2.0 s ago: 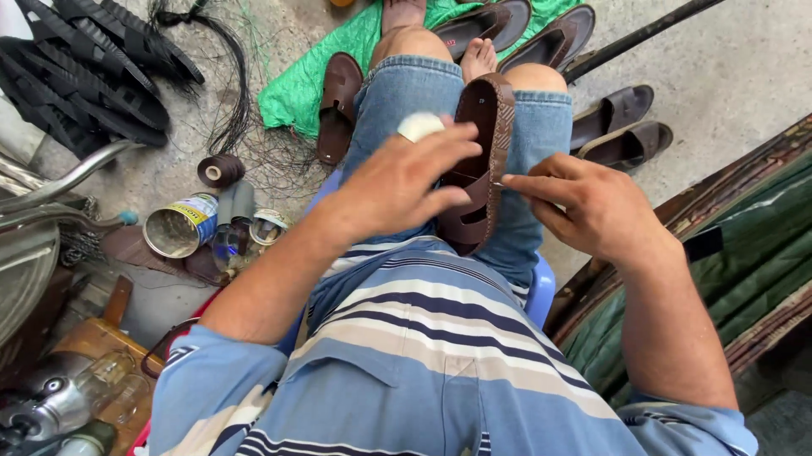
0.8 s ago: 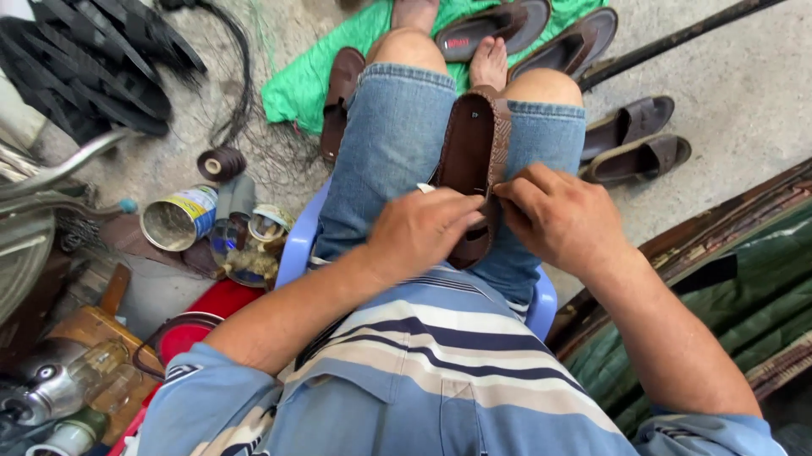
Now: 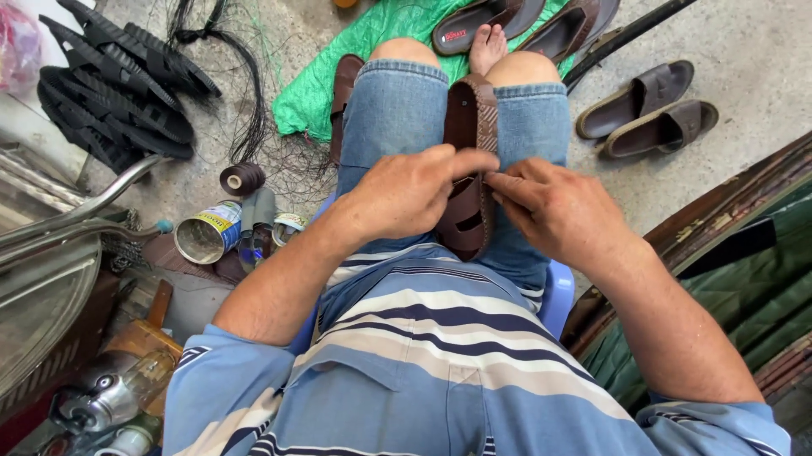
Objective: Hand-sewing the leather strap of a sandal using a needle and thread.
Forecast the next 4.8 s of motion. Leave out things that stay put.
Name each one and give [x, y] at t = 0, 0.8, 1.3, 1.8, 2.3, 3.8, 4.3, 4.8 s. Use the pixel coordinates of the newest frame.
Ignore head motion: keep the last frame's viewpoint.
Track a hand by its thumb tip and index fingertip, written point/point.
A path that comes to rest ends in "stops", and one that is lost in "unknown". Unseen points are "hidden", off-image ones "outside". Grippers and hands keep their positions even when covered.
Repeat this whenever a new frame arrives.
brass-handled sewing awl: [492, 181] [506, 187] outside [547, 179] [553, 184] [486, 181] [491, 174] [538, 172]
thin dark sewing thread: hidden hidden hidden hidden [497, 175] [447, 190] [472, 184] hidden
left hand: [447, 181]/[491, 153] [473, 213]/[476, 204] [442, 195]/[456, 179] [375, 171]/[385, 192] [451, 177]/[477, 163] [421, 195]/[425, 189] [457, 181]/[482, 147] [503, 200]/[509, 173]
right hand: [505, 201]/[492, 181] [498, 200]/[503, 187] outside [508, 175]/[506, 168] [511, 176]/[511, 165] [506, 196]/[488, 181] [504, 199]/[491, 176] [571, 208]/[533, 163]

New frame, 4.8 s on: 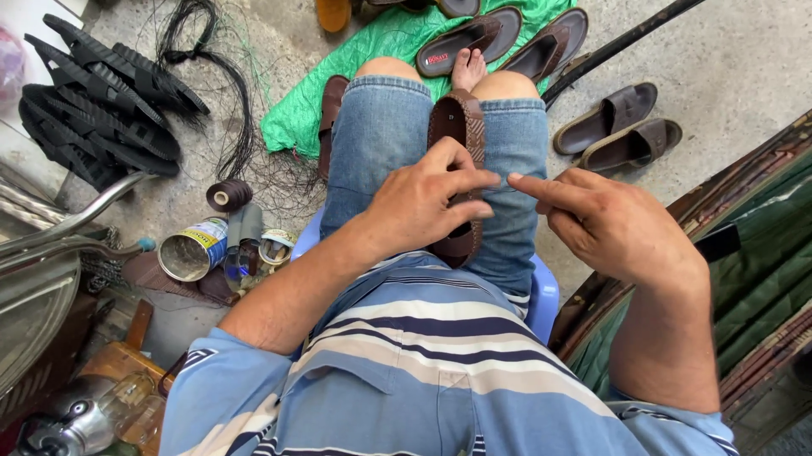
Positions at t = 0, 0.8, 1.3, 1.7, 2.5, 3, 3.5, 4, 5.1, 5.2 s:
brass-handled sewing awl: [518, 182] [693, 191] [525, 180] [530, 185] [483, 183] [479, 184] [475, 185] [479, 184] [518, 188] [511, 190]
left hand: [487, 208]/[492, 183] [448, 212]/[455, 204] [421, 181]/[436, 195] [441, 188]/[466, 169] [459, 211]/[457, 184] [461, 203]/[463, 194] [461, 200]/[466, 191] [445, 199]/[459, 189] [469, 189]/[470, 184] [465, 203]/[466, 196]
right hand: [550, 215]/[514, 174] [746, 140]/[725, 126] [492, 176]/[492, 170] [490, 177]/[488, 168] [508, 194]/[481, 183] [504, 201]/[480, 186] [484, 194]/[482, 183] [496, 198]/[484, 182] [491, 195]/[494, 188] [490, 190]/[497, 187]

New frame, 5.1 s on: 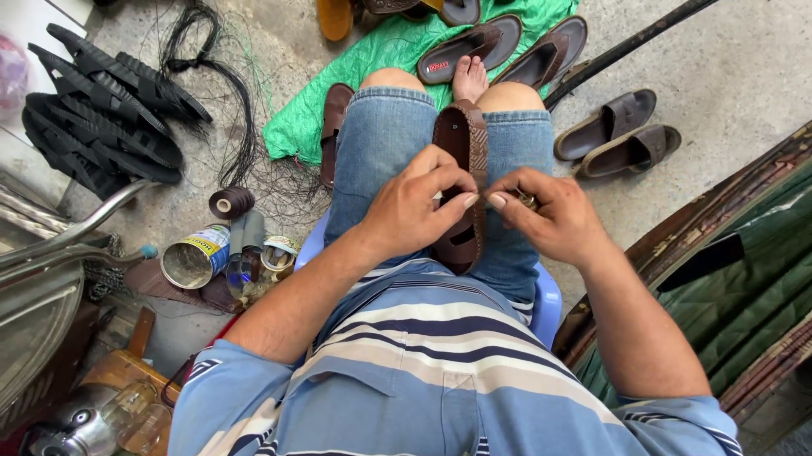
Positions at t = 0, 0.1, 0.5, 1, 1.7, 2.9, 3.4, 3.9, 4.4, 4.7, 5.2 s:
brown leather slide sandal: [461, 185] [461, 187] [460, 187] [461, 187] [464, 195] [466, 193] [470, 198] [454, 203] [455, 182] stops
brass-handled sewing awl: [521, 199] [514, 200] [693, 182] [526, 188] [602, 205] [728, 265] [560, 245] [540, 196] [477, 182] stops
thin dark sewing thread: hidden hidden hidden [491, 199] hidden hidden hidden [394, 201] hidden hidden hidden
left hand: [473, 200]/[474, 195] [469, 214]/[470, 206] [460, 224]/[463, 216] [435, 213]/[443, 218] [444, 208]/[467, 182] [472, 208]/[484, 176] [489, 214]/[493, 210] [274, 159]/[271, 136] [458, 203]/[453, 196] [460, 199]/[462, 192] [465, 198]/[463, 190]
right hand: [494, 206]/[497, 198] [493, 200]/[500, 197] [736, 125]/[731, 124] [496, 189]/[496, 180] [582, 190]/[584, 185] [714, 242]/[760, 249] [539, 226]/[556, 202] [559, 220]/[535, 194] [509, 191]/[472, 179] [512, 186]/[472, 178] [496, 190]/[473, 179]

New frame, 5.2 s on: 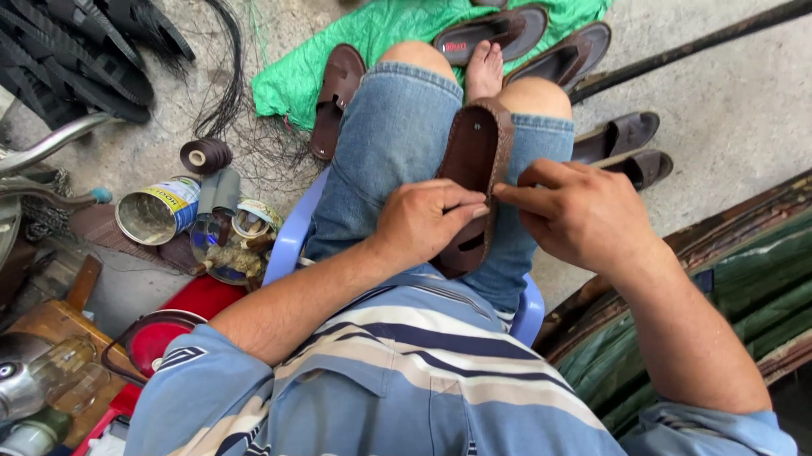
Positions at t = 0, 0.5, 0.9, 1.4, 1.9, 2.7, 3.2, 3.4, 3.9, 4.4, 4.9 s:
brown leather slide sandal: [472, 186] [477, 182] [483, 185] [482, 188] [478, 191] [481, 196] [481, 196] [481, 196] [482, 201] [478, 200] [484, 195]
brass-handled sewing awl: [497, 194] [498, 190] [497, 190] [497, 190] [547, 203] [650, 191] [542, 205] [545, 211] [547, 219] [522, 195] [514, 194]
thin dark sewing thread: hidden [469, 194] [481, 197] [485, 198] [499, 193] [479, 198] [480, 201] [508, 203] [483, 196] [459, 190] [466, 193]
left hand: [486, 207]/[484, 197] [449, 201]/[446, 195] [482, 182]/[501, 161] [475, 195]/[514, 166] [465, 188]/[510, 172] [465, 184]/[475, 172] [455, 214]/[463, 218] [468, 226]/[485, 217] [491, 225]/[511, 183] [346, 129]/[349, 114] [486, 206]/[490, 200]
right hand: [520, 204]/[498, 188] [521, 205]/[500, 189] [516, 209]/[506, 190] [517, 214]/[503, 192] [516, 205]/[514, 195] [687, 175]/[686, 194] [516, 199]/[520, 192] [515, 204]/[515, 196] [517, 219]/[521, 214] [550, 209]/[518, 188] [538, 209]/[515, 192]

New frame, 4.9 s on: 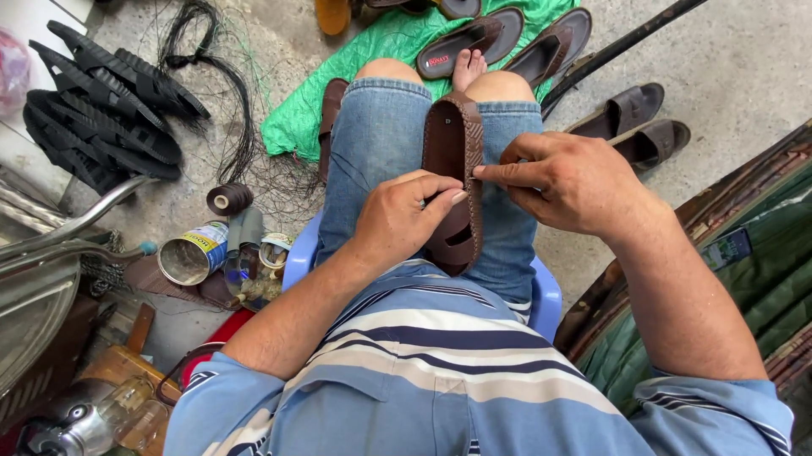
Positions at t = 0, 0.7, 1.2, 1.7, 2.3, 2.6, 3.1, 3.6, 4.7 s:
brass-handled sewing awl: [482, 176] [466, 173] [465, 174] [507, 178] [499, 184] [460, 187] [489, 181] [518, 175] [473, 173]
thin dark sewing thread: [437, 183] [448, 184] [449, 180] [475, 175] [439, 180] [435, 182] [443, 179] [473, 179] hidden
left hand: [457, 192]/[461, 186] [428, 190]/[435, 185] [442, 177]/[450, 139] [442, 176]/[470, 145] [413, 204]/[431, 154] [426, 187]/[437, 139] [415, 199]/[428, 182] [448, 196]/[455, 165] [444, 187]/[450, 164]
right hand: [509, 186]/[482, 174] [488, 195]/[468, 176] [481, 190]/[472, 173] [487, 195]/[484, 171] [478, 191]/[474, 196] [450, 195]/[440, 180] [538, 147]/[541, 112] [491, 178]/[487, 171] [503, 185]/[477, 173]

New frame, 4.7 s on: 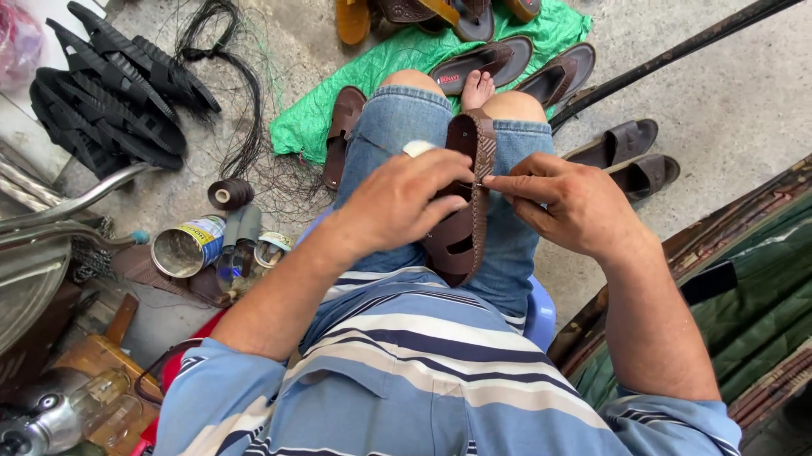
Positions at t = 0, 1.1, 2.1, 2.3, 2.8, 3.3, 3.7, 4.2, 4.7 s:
brass-handled sewing awl: [486, 184] [482, 183] [487, 187] [486, 186] [527, 203] [576, 194] [526, 204] [480, 200] [683, 164]
thin dark sewing thread: hidden [463, 195] [474, 189] [474, 187] [490, 194] [519, 201] [495, 203] [459, 195] [460, 205]
left hand: [459, 194]/[467, 173] [447, 202]/[444, 199] [469, 191]/[470, 167] [468, 196]/[484, 165] [459, 181]/[492, 157] [469, 207]/[493, 159] [462, 210]/[489, 162] [452, 197]/[463, 149] [433, 212]/[443, 196]
right hand: [513, 198]/[490, 184] [503, 208]/[488, 186] [501, 204]/[493, 187] [500, 205]/[490, 185] [505, 202]/[503, 188] [550, 183]/[551, 163] [506, 201]/[504, 203] [468, 203]/[463, 189] [679, 143]/[689, 133]

